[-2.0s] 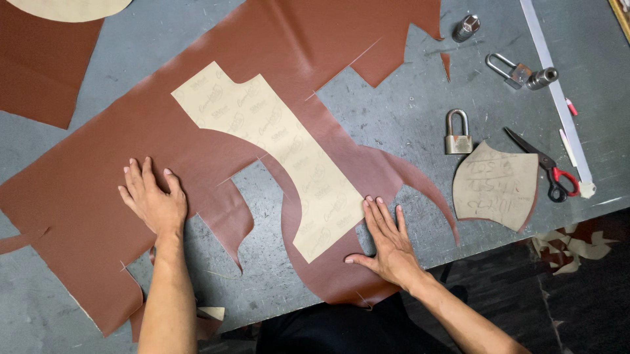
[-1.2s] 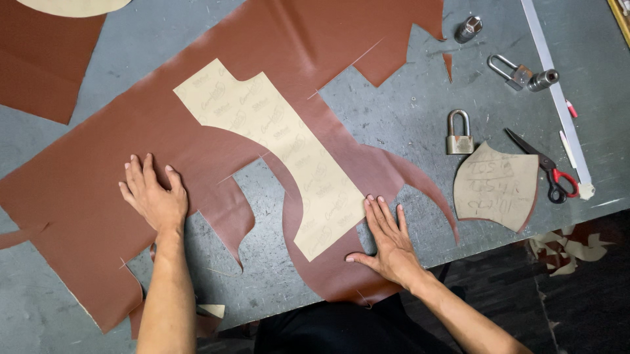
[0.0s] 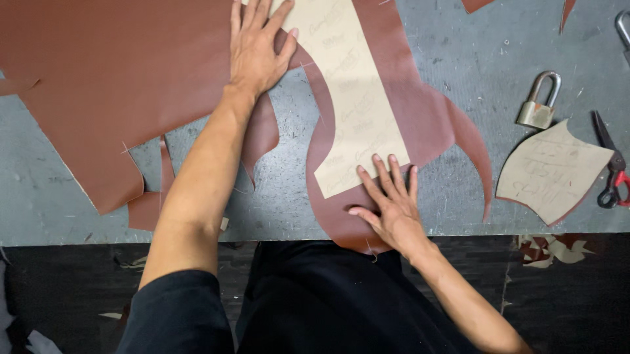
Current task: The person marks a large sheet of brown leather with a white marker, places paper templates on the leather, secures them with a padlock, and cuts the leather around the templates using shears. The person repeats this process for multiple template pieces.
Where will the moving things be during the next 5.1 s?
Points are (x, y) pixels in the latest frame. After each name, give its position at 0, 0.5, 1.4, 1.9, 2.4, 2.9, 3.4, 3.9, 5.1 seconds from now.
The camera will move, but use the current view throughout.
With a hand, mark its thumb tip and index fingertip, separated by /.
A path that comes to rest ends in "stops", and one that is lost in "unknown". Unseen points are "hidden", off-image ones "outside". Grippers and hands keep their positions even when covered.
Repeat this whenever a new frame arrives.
large steel padlock: (538, 104) (538, 104) (538, 104) (538, 104) (537, 102) (496, 96) (362, 128) (364, 127) (367, 127)
long curved beige paper template: (346, 65) (344, 69) (338, 62) (338, 64) (334, 51) stops
left hand: (294, 31)/outside (299, 36)/(285, 1) (298, 34)/(286, 2) (297, 34)/(281, 12) (300, 32)/outside (309, 47)/(305, 11) (306, 47)/(304, 12) (298, 39)/(294, 7) (291, 34)/(287, 4)
right hand: (350, 214)/(360, 169) (345, 218)/(355, 172) (367, 201)/(372, 168) (368, 200)/(373, 169) (513, 116)/(556, 96) (480, 110)/(503, 97) (351, 146)/(364, 122) (348, 153)/(365, 120) (627, 27)/outside

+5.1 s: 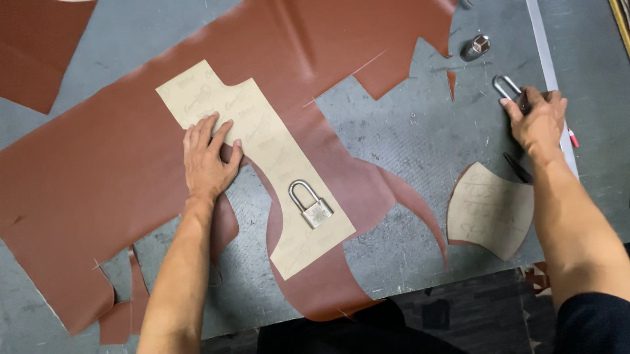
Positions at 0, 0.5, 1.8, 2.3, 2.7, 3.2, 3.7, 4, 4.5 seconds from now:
smaller rusty long-shackle padlock: (511, 91) (456, 119) (273, 133) (275, 151) stops
steel wrench socket: (537, 99) hidden hidden (213, 99) (213, 99) (213, 99) (213, 99) hidden hidden
red and black shears: (519, 169) (519, 169) (519, 169) (519, 169) (519, 169) (536, 192) (528, 190) (472, 215) (414, 254)
left hand: (237, 143)/(230, 123) (239, 142)/(231, 121) (230, 142)/(222, 135) (227, 141)/(222, 133) (226, 142)/(220, 131) (336, 229)/(329, 212) (333, 259)/(323, 244) (326, 271)/(312, 259) (331, 245)/(314, 233)
right hand: (494, 94)/(522, 81) (448, 83)/(453, 99) (203, 113)/(197, 91) (306, 133)/(309, 106) (486, 178)/(493, 163) (541, 219)/(549, 200) (539, 224)/(546, 188) (485, 254)/(473, 235) (447, 290)/(430, 276)

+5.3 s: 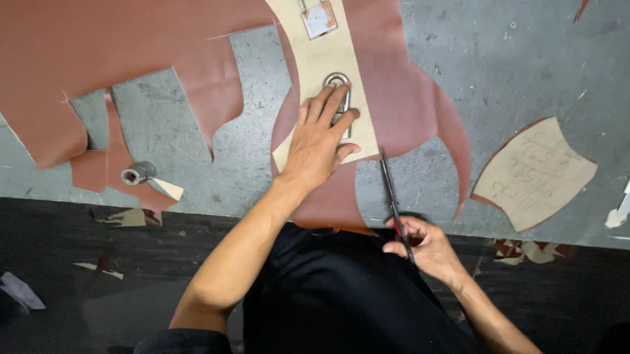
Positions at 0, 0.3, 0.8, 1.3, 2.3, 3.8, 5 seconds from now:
red and black shears: (394, 204) (395, 203) (393, 202) (392, 193) (387, 163) (417, 182) (425, 135)
left hand: (356, 153)/(357, 116) (357, 153)/(353, 117) (355, 151)/(359, 118) (342, 164)/(358, 118) (344, 163)/(353, 125) (351, 176)/(344, 152) (351, 184)/(340, 159)
right hand: (386, 250)/(389, 229) (385, 245)/(388, 224) (382, 246)/(388, 226) (382, 239)/(388, 223) (374, 210)/(383, 197) (430, 227)/(418, 207) (467, 159)/(448, 142)

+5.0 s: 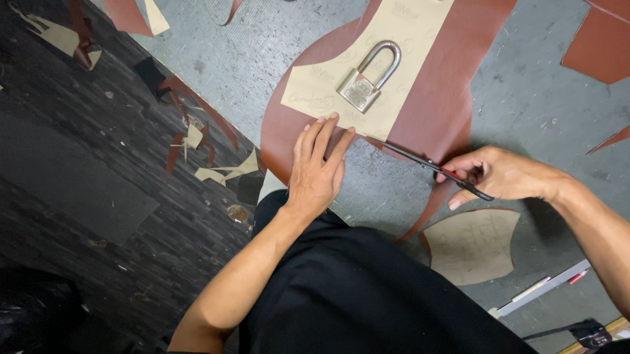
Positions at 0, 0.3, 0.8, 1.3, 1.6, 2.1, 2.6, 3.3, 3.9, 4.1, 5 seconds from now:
red and black shears: (429, 164) (431, 166) (418, 161) (406, 154) (402, 152) (383, 143) (363, 136) (341, 128) (342, 184) (318, 184) (271, 170)
rounded brown leather offcut: (293, 138) (293, 138) (293, 138) (294, 131) (294, 131) (296, 132) (295, 131) (293, 130) (112, 64) hidden hidden
left hand: (339, 160)/(351, 128) (340, 158)/(351, 128) (342, 155)/(340, 122) (333, 156)/(330, 135) (332, 164)/(326, 155) (332, 165)/(325, 157) (333, 163)/(325, 157) (333, 162)/(326, 156) (203, 89)/(200, 70) (263, 92)/(264, 87) (280, 111)/(280, 116)
right hand: (447, 207)/(438, 184) (448, 208)/(442, 188) (438, 203)/(434, 183) (426, 199)/(423, 178) (422, 195)/(419, 176) (405, 189)/(404, 169) (385, 181)/(383, 162) (358, 171)/(362, 157) (346, 230)/(346, 213) (312, 230)/(314, 211) (230, 199)/(247, 184)

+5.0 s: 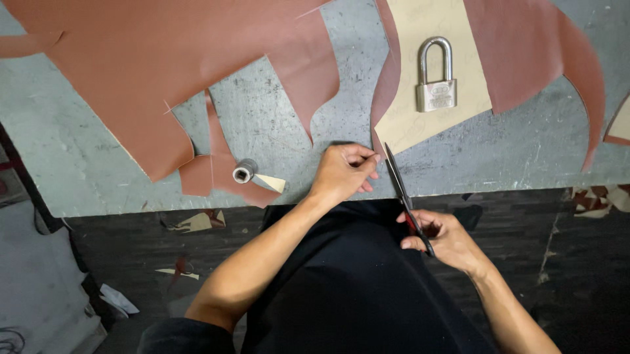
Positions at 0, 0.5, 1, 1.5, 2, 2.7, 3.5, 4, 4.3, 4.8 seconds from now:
red and black shears: (406, 201) (404, 200) (399, 190) (395, 189) (364, 188) (346, 182) (353, 172) (368, 163) (380, 157) (393, 151)
left hand: (377, 158)/(378, 160) (379, 160)/(379, 161) (377, 161)/(377, 161) (377, 162)/(377, 162) (352, 159)/(348, 155) (345, 157)/(341, 154) (341, 159)/(339, 157) (340, 162)/(339, 158) stops
right hand: (401, 246)/(399, 224) (397, 244)/(398, 223) (395, 237)/(396, 216) (390, 234)/(391, 216) (345, 230)/(345, 216) (318, 206)/(319, 208) (328, 195)/(329, 198) (342, 190)/(345, 189) (355, 189)/(359, 186) (373, 186)/(377, 181)

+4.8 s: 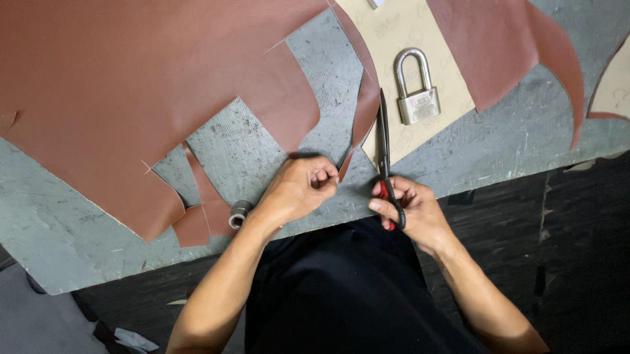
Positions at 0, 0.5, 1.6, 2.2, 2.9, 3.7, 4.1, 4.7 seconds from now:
red and black shears: (384, 163) (391, 152) (399, 111) (398, 92) (391, 56) (370, 18) (361, 3) outside
left hand: (334, 187)/(334, 183) (355, 128)/(345, 124) (363, 121)/(356, 108) (363, 119)/(357, 111) (362, 120)/(358, 112) (363, 126)/(359, 117) (363, 116)/(354, 103) outside
right hand: (370, 203)/(373, 195) (381, 195)/(385, 187) (406, 161)/(405, 153) (407, 140)/(407, 133) (410, 107)/(407, 101) (396, 64)/(395, 54) (389, 50)/(386, 41) (368, 23)/(372, 12)

